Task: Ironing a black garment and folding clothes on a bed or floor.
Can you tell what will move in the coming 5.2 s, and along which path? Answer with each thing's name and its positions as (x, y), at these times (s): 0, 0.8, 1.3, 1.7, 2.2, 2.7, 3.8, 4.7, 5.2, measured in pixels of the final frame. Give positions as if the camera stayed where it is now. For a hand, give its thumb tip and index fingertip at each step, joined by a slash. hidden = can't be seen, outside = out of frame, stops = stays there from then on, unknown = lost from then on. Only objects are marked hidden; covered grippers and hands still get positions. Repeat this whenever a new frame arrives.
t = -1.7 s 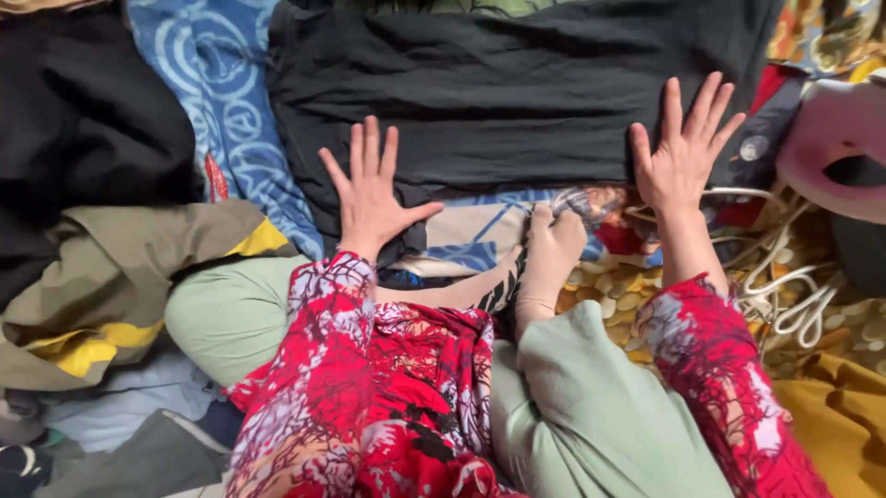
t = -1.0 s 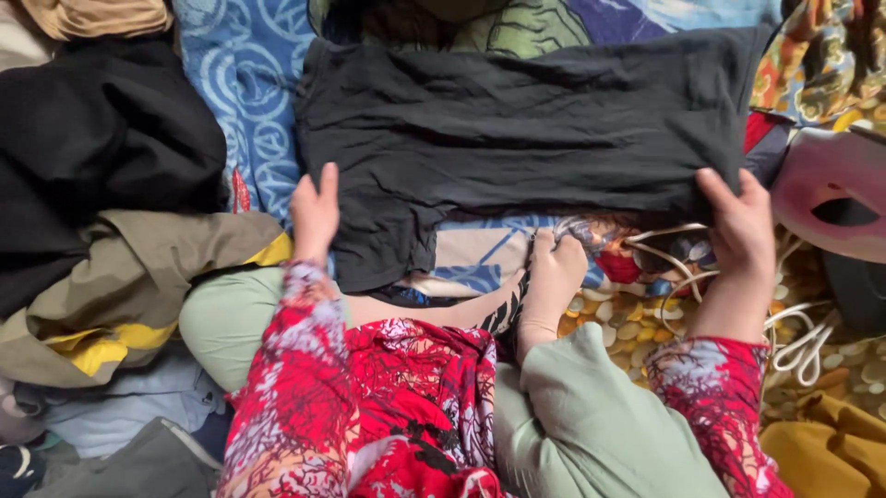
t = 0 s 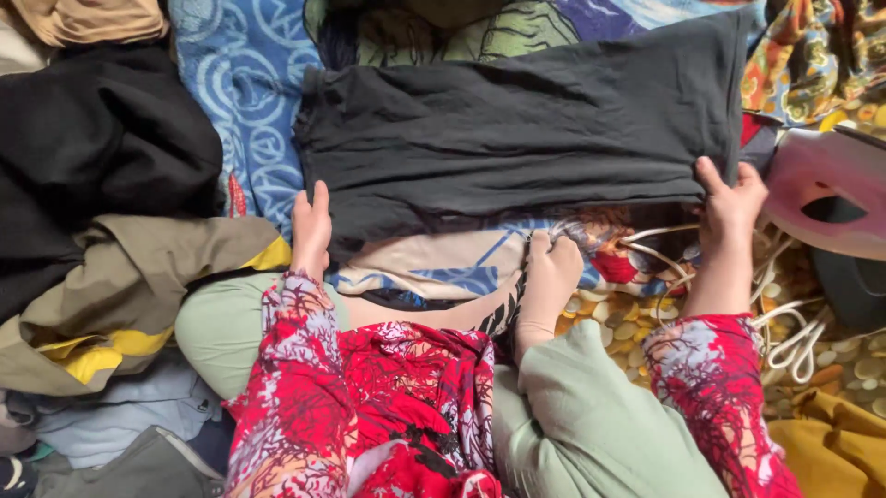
pink and white iron: (828, 191) (828, 191) (828, 191) (828, 191) (828, 191) (828, 191) (836, 163) (580, 137) (563, 127)
left hand: (318, 181)/(313, 184) (341, 237)/(323, 235) (310, 104)/(308, 97) (382, 59)/(363, 72) (417, 81)/(388, 35) (469, 193)/(431, 85) (513, 186)/(504, 133) (476, 217)/(422, 128) (476, 219)/(419, 132)
right hand: (702, 159)/(716, 155) (682, 164)/(721, 143) (681, 104)/(681, 86) (692, 41)/(702, 28) (678, 37)/outside (642, 96)/(695, 52) (827, 163)/(849, 162) (538, 143)/(582, 132) (512, 130)/(568, 116)

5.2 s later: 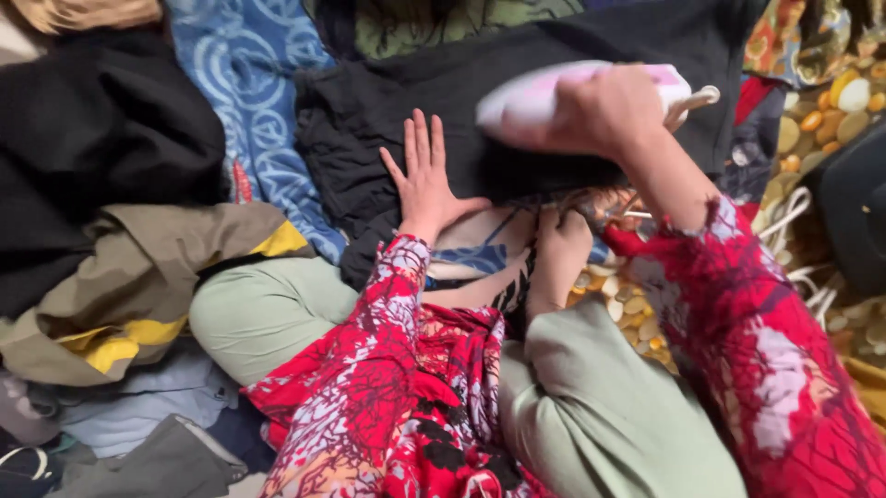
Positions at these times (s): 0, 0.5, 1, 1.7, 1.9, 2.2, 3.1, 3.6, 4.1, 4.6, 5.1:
black T-shirt: (505, 118) (505, 118) (505, 118) (513, 140) (519, 144) (516, 145) (510, 132) stops
pink and white iron: (581, 107) (553, 89) (514, 123) (481, 112) (474, 102) (474, 92) (385, 148) (381, 148) (385, 154) (392, 128) (387, 121)
left hand: (488, 204)/(428, 116) (488, 207)/(428, 118) (305, 169)/(290, 174) (292, 111)/(274, 120) (303, 81)/(299, 100) (297, 74)/(298, 94) (349, 217)/(331, 218) (350, 214)/(335, 217) (351, 236)/(336, 232) (353, 243)/(334, 243) (325, 193)/(309, 198)
right hand: (529, 111)/(587, 94) (508, 81)/(563, 73) (470, 147)/(509, 113) (437, 144)/(473, 106) (427, 106)/(477, 84) (430, 108)/(475, 83) (348, 190)/(384, 155) (337, 176)/(376, 143) (345, 201)/(369, 176) (354, 159)/(385, 123) (337, 134)/(377, 104)

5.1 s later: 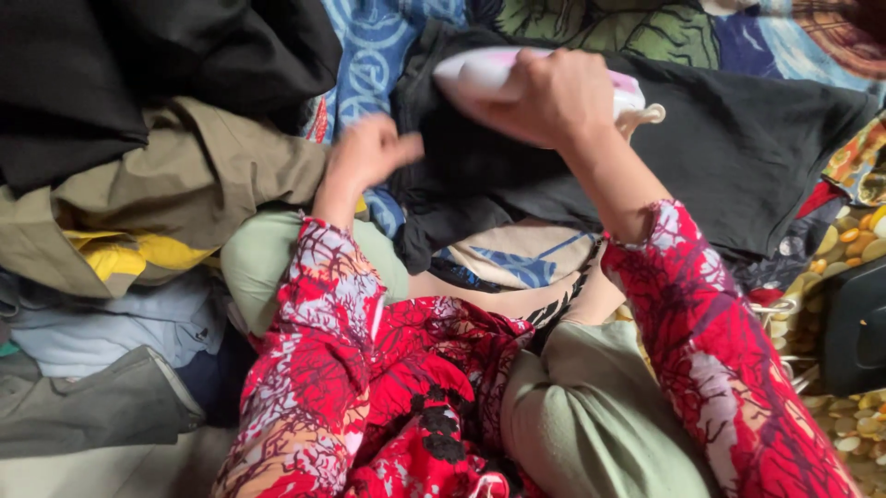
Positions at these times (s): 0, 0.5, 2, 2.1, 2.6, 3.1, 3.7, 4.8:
pink and white iron: (537, 94) (564, 80) (521, 113) (521, 123) (578, 150) (642, 143) (675, 195) (750, 159)
left hand: (413, 141)/(391, 140) (450, 15)/(434, 22) (448, 14)/(432, 24) (448, 13)/(432, 23) (440, 37)/(428, 8) (480, 230)/(489, 222) (490, 242)/(484, 225) (513, 69)/(539, 132)
right hand: (480, 87)/(529, 74) (515, 70)/(569, 70) (462, 133)/(499, 113) (471, 140)/(502, 128) (512, 150)/(567, 150) (595, 130)/(644, 120) (624, 204)/(660, 186) (711, 138)/(760, 142)

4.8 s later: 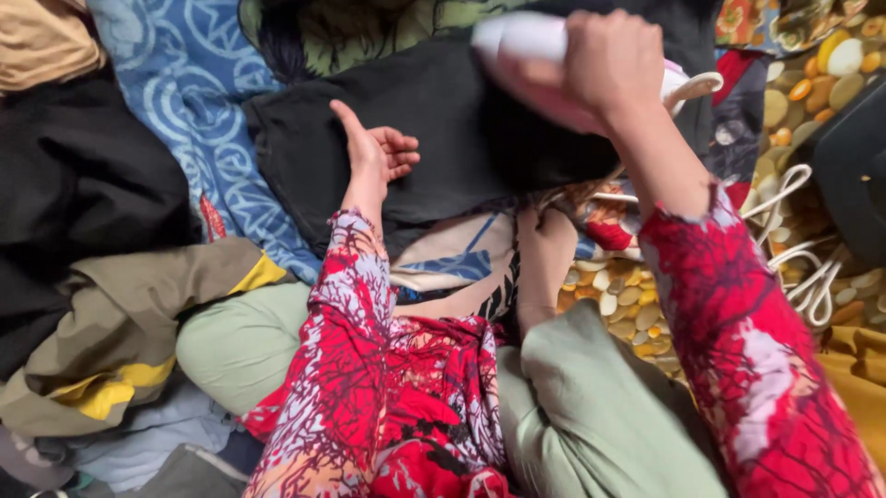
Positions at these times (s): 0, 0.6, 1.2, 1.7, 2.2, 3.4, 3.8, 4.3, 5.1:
pink and white iron: (570, 75) (520, 66) (488, 61) (417, 99) (388, 100) (371, 98) (364, 99) (467, 94) (534, 145)
left hand: (333, 107)/(395, 142) (335, 110)/(402, 143) (325, 115)/(391, 145) (207, 143)/(262, 111) (205, 138)/(259, 109) (201, 141)/(252, 114) (197, 149)/(248, 114) (197, 145)/(246, 113) (249, 82)/(277, 88)
right hand: (520, 78)/(574, 52) (478, 56)/(521, 32) (439, 59)/(482, 32) (350, 110)/(401, 92) (316, 127)/(365, 96) (293, 122)/(334, 93) (289, 125)/(331, 92) (409, 92)/(460, 68) (509, 217)/(518, 219)

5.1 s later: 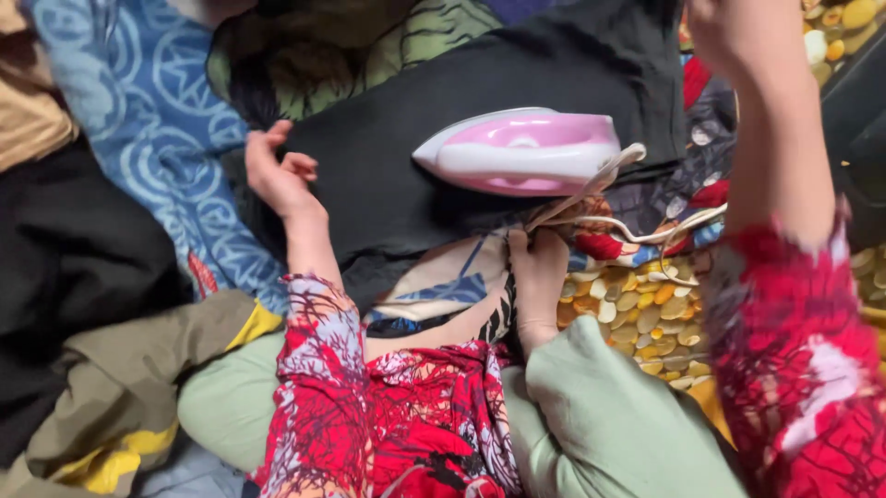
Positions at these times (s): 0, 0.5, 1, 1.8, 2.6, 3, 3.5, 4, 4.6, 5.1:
black T-shirt: (478, 145) (497, 137) (471, 141) stops
pink and white iron: (523, 152) (523, 152) (523, 152) (594, 116) (566, 85) (529, 108) (645, 95) (653, 116) (673, 115) (680, 51)
left hand: (253, 135)/(279, 136) (416, 86)/(408, 83) (412, 89)/(401, 74) (422, 185)/(364, 143) (439, 197)/(364, 141) (442, 206)/(362, 142) (442, 205)/(361, 141) (441, 204)/(360, 139) (441, 201)/(359, 135) (386, 211)/(386, 191)
right hand: (517, 231)/(526, 231) outside unknown

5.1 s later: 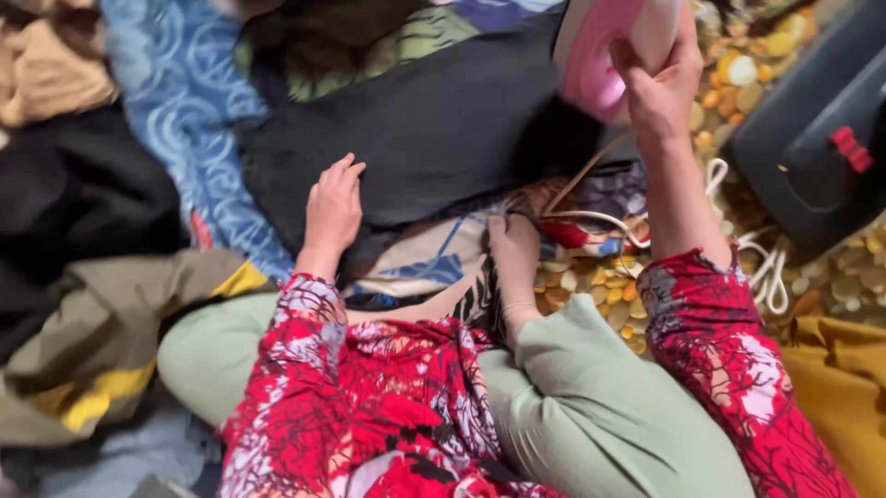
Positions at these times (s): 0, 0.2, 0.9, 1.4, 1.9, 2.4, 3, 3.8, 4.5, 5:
black T-shirt: (443, 127) (443, 127) (440, 110) (429, 105) (419, 99) (415, 94) (438, 75) (490, 59) stops
pink and white iron: (612, 48) (624, 50) (626, 46) (626, 46) (626, 46) (626, 46) (626, 46) (626, 46) (698, 33) (688, 48)
left hand: (357, 183)/(359, 166) (318, 225)/(331, 210) (323, 267)/(333, 240) (307, 194)/(316, 195) (276, 175)/(267, 196) (267, 172)/(241, 183) (314, 120)/(293, 101) (427, 117)/(394, 89) (408, 86)/(387, 56) (374, 51)/(374, 34)
right hand: (612, 54)/(647, 2) (631, 65)/(675, 21) (558, 158)/(580, 140) (372, 198)/(343, 164) (373, 142)/(382, 124) (366, 144)/(380, 112) (396, 189)/(386, 137) (546, 140)/(581, 138) (673, 56)/(700, 52) (433, 183)/(429, 176)

